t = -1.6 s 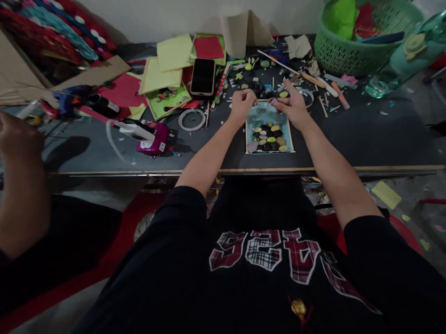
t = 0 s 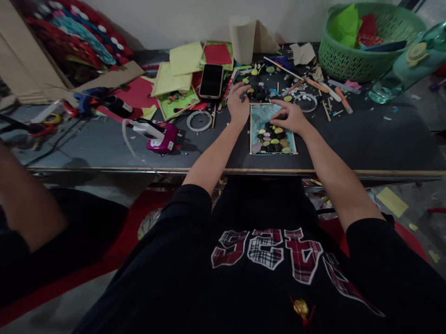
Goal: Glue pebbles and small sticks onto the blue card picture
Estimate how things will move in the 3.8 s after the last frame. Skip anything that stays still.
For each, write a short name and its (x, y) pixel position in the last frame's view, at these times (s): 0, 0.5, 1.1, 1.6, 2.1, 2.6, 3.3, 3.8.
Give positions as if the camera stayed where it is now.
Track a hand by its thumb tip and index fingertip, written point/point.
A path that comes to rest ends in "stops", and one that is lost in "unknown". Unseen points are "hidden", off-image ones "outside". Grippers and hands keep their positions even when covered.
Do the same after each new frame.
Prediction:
small light blue pebble: hidden hidden (276, 108) (283, 107) (280, 107) (281, 107) (277, 97) (275, 105)
left hand: (246, 95)/(250, 87) (266, 120)/(271, 119) (277, 121)/(274, 120) (278, 126)/(283, 126) (276, 126)/(277, 125) (277, 123)/(283, 123) (272, 101)/(276, 96) (276, 103)/(279, 104)
right hand: (267, 125)/(268, 102) (272, 111)/(273, 102) (279, 106)/(273, 102) (283, 100)/(278, 100) (280, 101)/(279, 100) (283, 101)/(280, 102) (281, 102)/(282, 106) (274, 106)/(276, 108)

